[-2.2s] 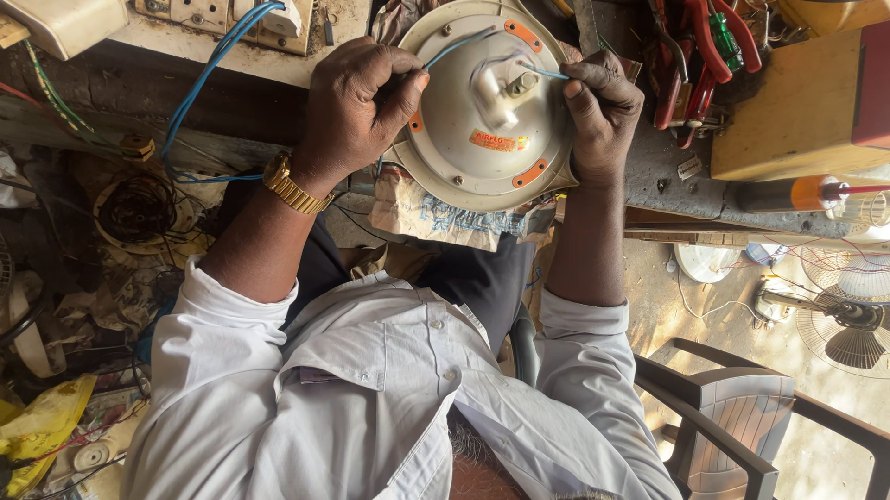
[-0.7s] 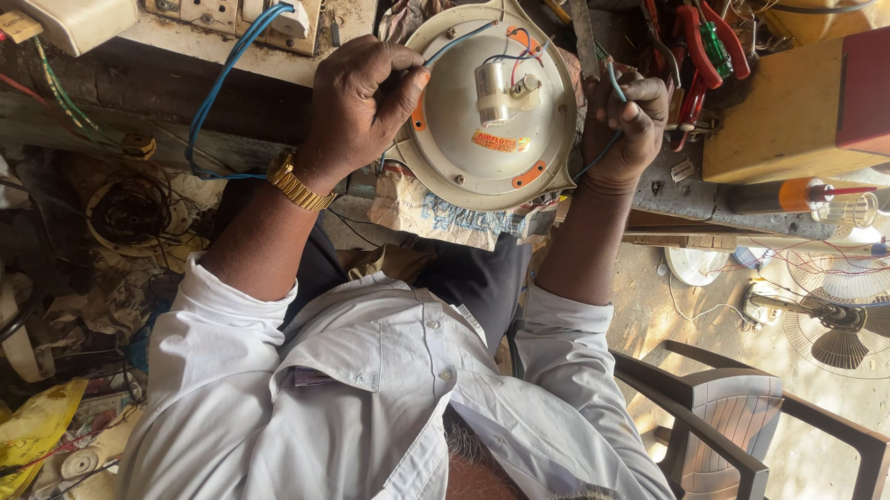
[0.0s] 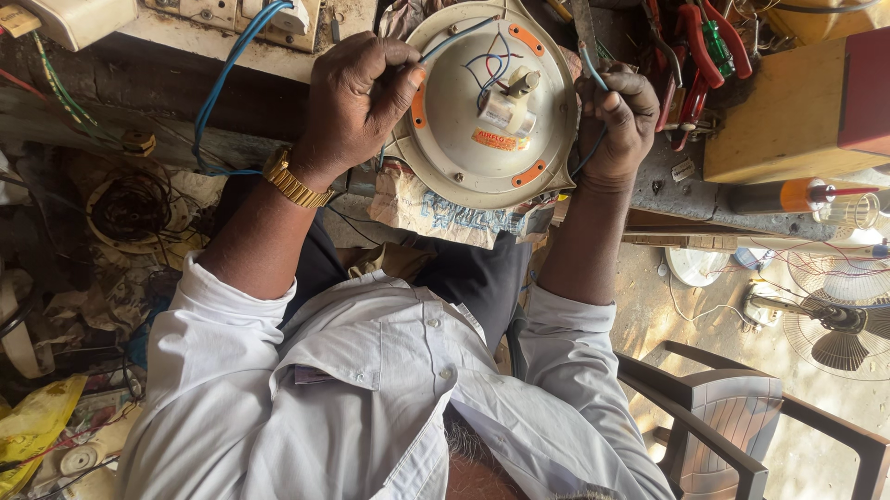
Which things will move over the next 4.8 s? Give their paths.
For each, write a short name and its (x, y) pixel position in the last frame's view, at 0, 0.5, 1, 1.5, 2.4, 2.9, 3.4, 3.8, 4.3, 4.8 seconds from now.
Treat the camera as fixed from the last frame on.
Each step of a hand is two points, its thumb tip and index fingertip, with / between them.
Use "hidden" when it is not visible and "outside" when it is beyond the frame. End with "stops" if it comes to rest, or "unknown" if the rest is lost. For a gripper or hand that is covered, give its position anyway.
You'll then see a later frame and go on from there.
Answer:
blue test lead wire: (439, 46) (439, 63) (420, 103) (418, 107) (412, 106) (409, 105) (412, 105) (410, 106) (411, 104) (410, 96)
dark blue test lead wire: (594, 72) (588, 62) (581, 61) (580, 63) (518, 111) (516, 107) (517, 104) (524, 115) (530, 148) (439, 294)
left hand: (424, 73)/(418, 66) (421, 78)/(421, 72) (389, 93)/(389, 100) (391, 95)/(388, 103) (386, 96)/(378, 103) stops
right hand: (611, 99)/(605, 87) (601, 94)/(605, 75) (596, 94)/(601, 75) (593, 93)/(598, 77) (535, 149)/(539, 135) (533, 143)/(536, 131) (533, 143)/(536, 129) (542, 156)/(542, 142) (547, 189)/(550, 176) (461, 280)/(470, 267)

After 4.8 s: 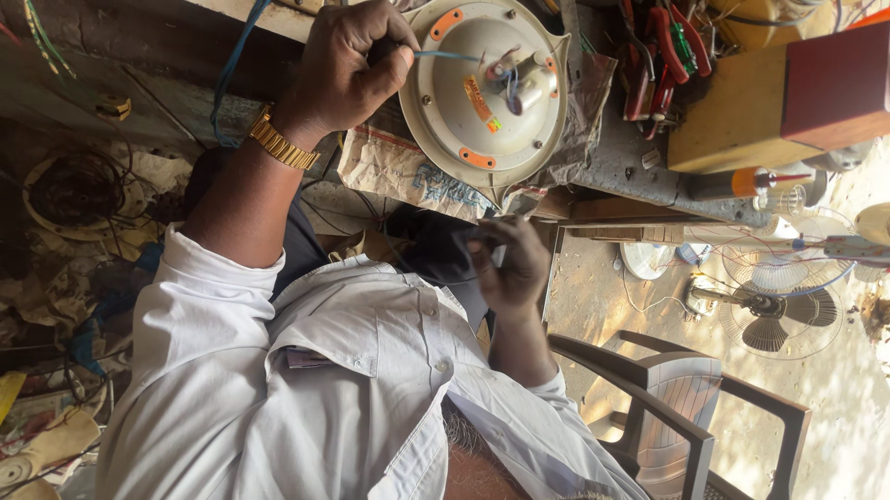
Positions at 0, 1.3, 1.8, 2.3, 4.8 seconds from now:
blue test lead wire: (438, 54) (386, 158) outside outside hidden
left hand: (415, 49)/(403, 58) (339, 216)/(357, 215) outside outside unknown
right hand: (473, 237)/(483, 222) (376, 282)/(396, 229) (373, 256)/(369, 238) (343, 277)/(341, 262) (342, 295)/(341, 268)

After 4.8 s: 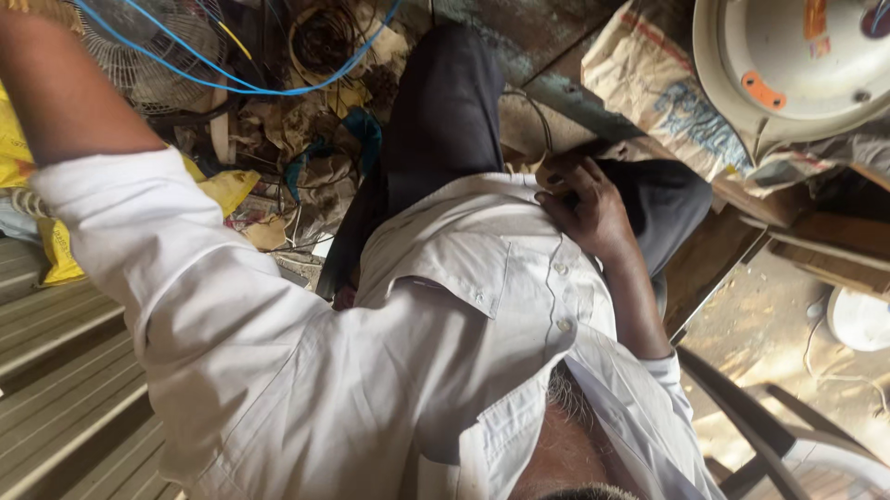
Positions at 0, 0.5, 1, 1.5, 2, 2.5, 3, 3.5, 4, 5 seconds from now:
blue test lead wire: hidden hidden hidden (219, 40) outside stops
right hand: (540, 197)/(551, 169) (542, 194)/(553, 160) (541, 203)/(551, 179) (569, 223)/(584, 197) (576, 234)/(591, 208) (597, 270)/(612, 245) (615, 274)/(629, 249) (635, 234)/(648, 210) (632, 238)/(643, 215) (627, 236)/(639, 213)

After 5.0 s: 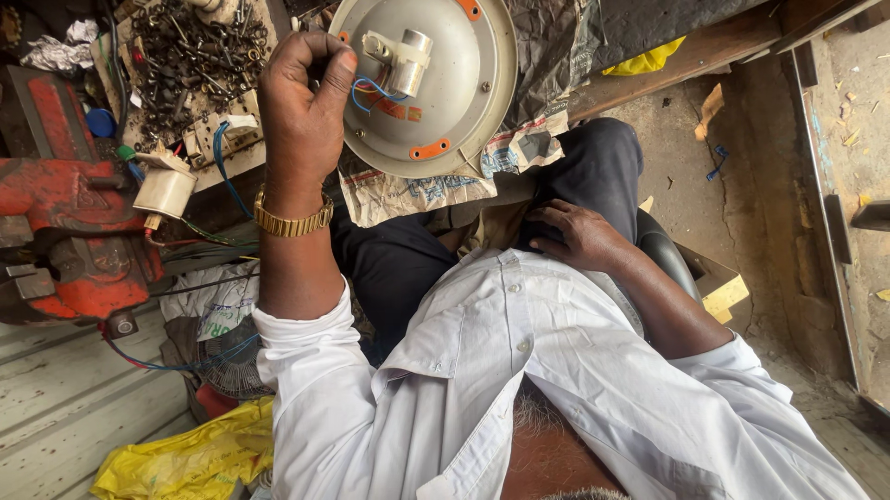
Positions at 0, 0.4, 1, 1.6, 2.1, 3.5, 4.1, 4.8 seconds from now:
round ceiling fan motor with capacitor: (424, 81) (424, 81) (424, 81) (423, 69) (413, 58) (392, 54) (391, 76) (407, 83)
left hand: (353, 50)/(348, 53) (349, 55)/(340, 45) (357, 43)/(351, 25) (372, 45)/(348, 16) (374, 74)/outside (365, 67)/(309, 3) (372, 92)/(310, 32) (352, 56)/(329, 11)
right hand: (533, 245)/(531, 218) (530, 244)/(528, 216) (527, 237)/(525, 211) (523, 217)/(518, 187) (525, 202)/(523, 178) unknown

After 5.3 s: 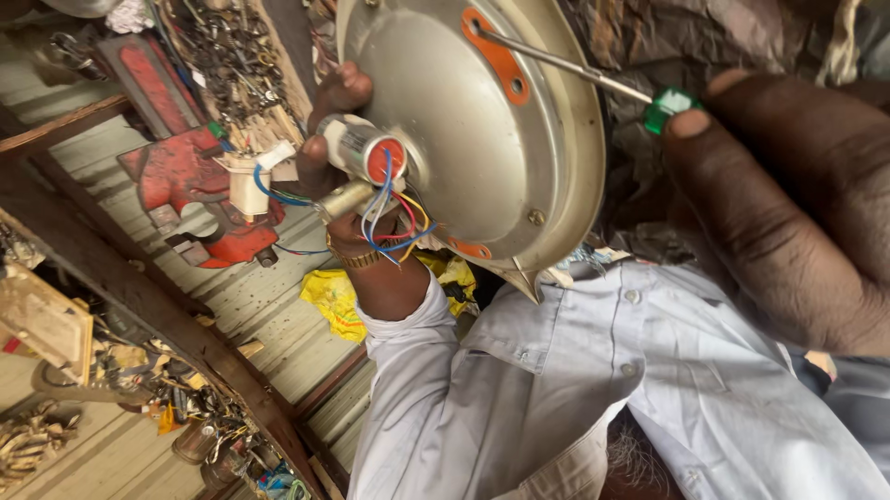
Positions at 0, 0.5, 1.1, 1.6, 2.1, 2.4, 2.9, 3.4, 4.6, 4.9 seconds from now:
round ceiling fan motor with capacitor: (466, 128) (457, 145) (442, 146) (462, 171) (433, 267) (404, 314) (404, 314) (369, 295) (343, 305) (343, 305)
green-handled screwdriver: (647, 101) (641, 117) (628, 133) (694, 160) (696, 222) (697, 266) (699, 354) (478, 391) (404, 387) (401, 381)
left hand: (310, 145)/(347, 90) (299, 158)/(338, 109) (293, 152)/(315, 100) (318, 186)/(324, 123) (395, 285)/(311, 265) (406, 359)/(356, 363) (390, 349)/(373, 353) (384, 351)/(364, 343) (355, 350)/(316, 349) (370, 345)/(342, 339)
right hand: (674, 172)/(671, 130) (675, 205)/(640, 165) (674, 209)/(665, 162) (711, 202)/(724, 197) unknown

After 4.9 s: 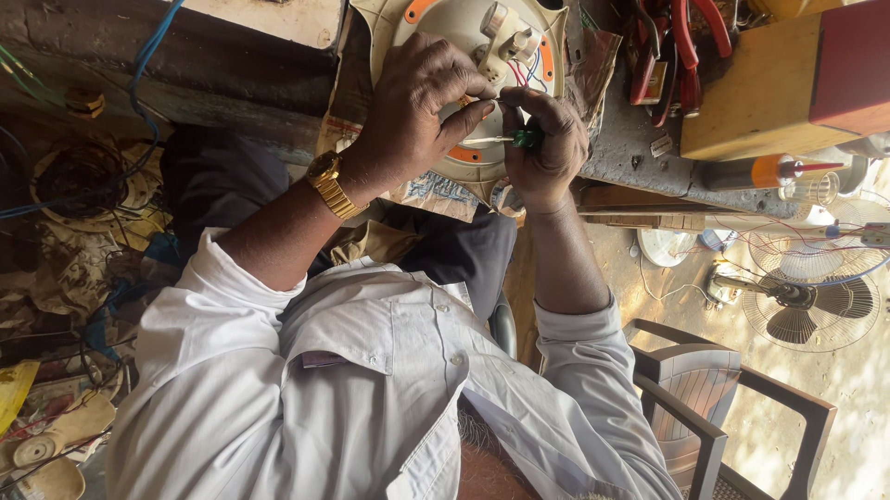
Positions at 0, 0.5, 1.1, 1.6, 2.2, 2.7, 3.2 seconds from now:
round ceiling fan motor with capacitor: (469, 76) (469, 76) (492, 97) (484, 103) (469, 100) (462, 100) (459, 102)
green-handled screwdriver: (509, 139) (497, 145) (471, 141) (475, 128) (470, 120) (459, 119) (468, 114)
left hand: (491, 111)/(485, 92) (479, 103)/(469, 72) (474, 97)/(495, 40) (461, 97)/(480, 41) (454, 99)/(471, 42) (462, 103)/(482, 50) (465, 106)/(483, 49)
right hand: (506, 101)/(524, 97) (498, 108)/(518, 102) (479, 123)/(517, 104) (482, 118)/(521, 100) (483, 110)/(515, 92) (483, 109)/(508, 76) (489, 108)/(508, 86)

